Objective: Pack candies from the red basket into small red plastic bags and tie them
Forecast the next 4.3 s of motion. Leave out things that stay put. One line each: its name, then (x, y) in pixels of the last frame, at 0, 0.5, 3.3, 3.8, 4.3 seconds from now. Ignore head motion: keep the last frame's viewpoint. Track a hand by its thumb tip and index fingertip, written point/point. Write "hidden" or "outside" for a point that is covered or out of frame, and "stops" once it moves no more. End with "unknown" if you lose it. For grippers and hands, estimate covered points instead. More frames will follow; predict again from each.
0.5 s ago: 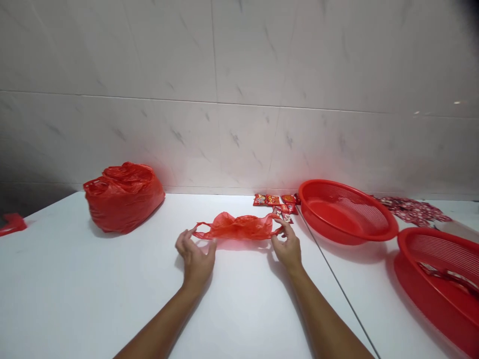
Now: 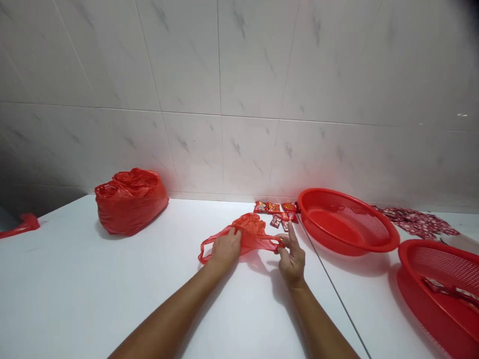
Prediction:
small red plastic bag: (247, 235) (237, 244) (255, 278) (248, 288) (249, 290)
red perforated plastic basket: (449, 297) (449, 297) hidden hidden (384, 248)
bunch of wrapped candies: (451, 291) (451, 291) hidden hidden (367, 228)
left hand: (239, 247)/(242, 240) (252, 252)/(247, 243) (228, 284)/(234, 263) (226, 285)/(231, 270) (222, 274)/(227, 265)
right hand: (282, 248)/(288, 223) (255, 284)/(250, 276) unknown

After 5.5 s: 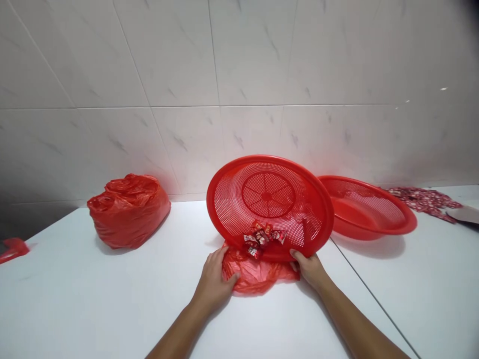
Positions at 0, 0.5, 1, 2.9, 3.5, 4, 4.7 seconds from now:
small red plastic bag: (258, 273) (254, 279) (264, 256) (259, 257) (248, 256) (259, 239) (287, 259)
red perforated plastic basket: (269, 207) hidden hidden (471, 260) stops
bunch of wrapped candies: (263, 238) (265, 247) (267, 259) (265, 260) (256, 259) hidden hidden
left hand: (236, 273)/(231, 248) (239, 266)/(236, 245) (233, 261)/(229, 238) (225, 254)/(229, 243) (223, 257)/(218, 266) (210, 220)/(211, 216) (266, 218)/(273, 214)

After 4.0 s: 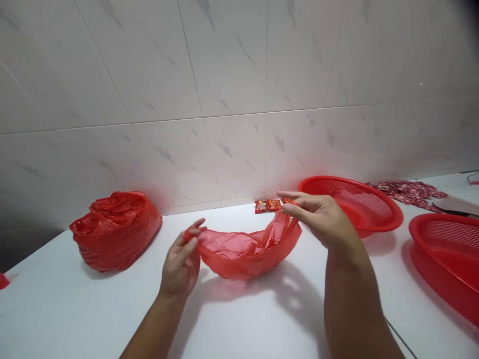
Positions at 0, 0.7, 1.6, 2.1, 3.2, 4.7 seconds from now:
small red plastic bag: (247, 254) (273, 276) (263, 262) (247, 277) (244, 258) (260, 270)
left hand: (197, 238)/(199, 233) (249, 235)/(258, 229) (249, 247)/(246, 224) (257, 244)/(259, 218) (236, 225)/(238, 230) (251, 219)/(250, 226)
right hand: (283, 208)/(283, 216) (237, 273)/(232, 247) (246, 222)/(240, 238) (259, 231)/(249, 234) (246, 229)/(234, 230) (252, 223)/(257, 239)

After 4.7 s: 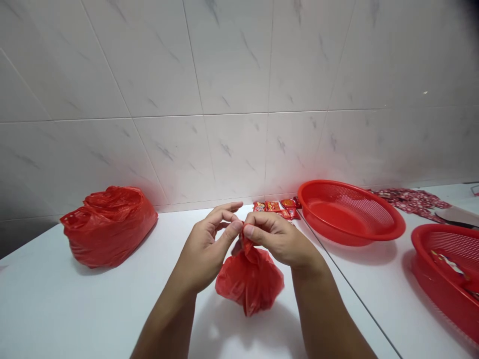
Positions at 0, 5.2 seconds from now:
large red bag stuffed with plastic bags: (109, 226) (165, 230)
left hand: (244, 221)/(243, 228) (179, 263)/(180, 260)

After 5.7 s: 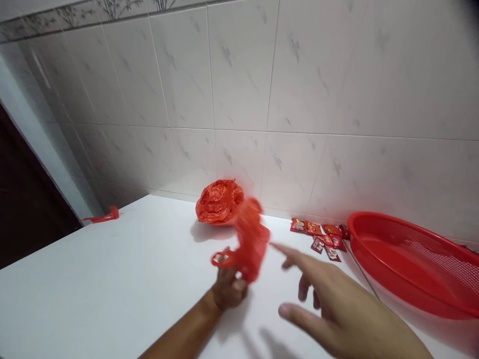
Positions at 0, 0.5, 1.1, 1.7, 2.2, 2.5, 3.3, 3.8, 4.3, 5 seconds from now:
small red plastic bag: (249, 241) (312, 245) (291, 277) (282, 249) (274, 234) (267, 226) (275, 246) (279, 276) (285, 315) (290, 306)
left hand: (246, 271)/(248, 265) (270, 276)/(275, 261) (276, 299)/(284, 272) (251, 249)/(249, 245) (255, 260)/(250, 242) (262, 262)/(270, 248) (251, 268)/(246, 245) (263, 264)/(264, 268) (269, 320)/(267, 299) (278, 315)/(279, 286)
right hand: (290, 313)/(280, 254) (334, 230)/(328, 221) (294, 260)/(294, 226) (313, 253)/(328, 263) (311, 234)/(304, 215) (307, 253)/(293, 244) (267, 260)/(263, 243) unknown

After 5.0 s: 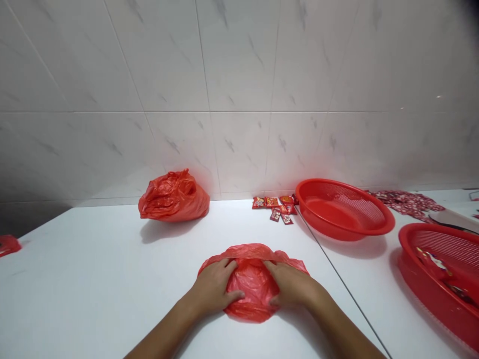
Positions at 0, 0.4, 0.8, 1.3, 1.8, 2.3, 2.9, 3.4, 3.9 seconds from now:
small red plastic bag: (252, 282) (254, 285) (256, 291) (250, 293) (250, 292) (250, 294) (251, 293) (253, 286) (251, 291)
left hand: (242, 294)/(242, 268) (238, 291)/(240, 276) (240, 285)/(249, 276) (241, 307)/(242, 267) (239, 296)/(242, 271) (238, 302)/(242, 266) (240, 300)/(241, 268) (241, 290)/(250, 284) (233, 315)/(243, 265)
right hand: (273, 309)/(260, 266) (266, 274)/(260, 267) (268, 285)/(268, 272) (263, 284)/(257, 283) (261, 309)/(254, 267) (270, 320)/(252, 266) (260, 308)/(249, 276) (259, 301)/(254, 264) unknown

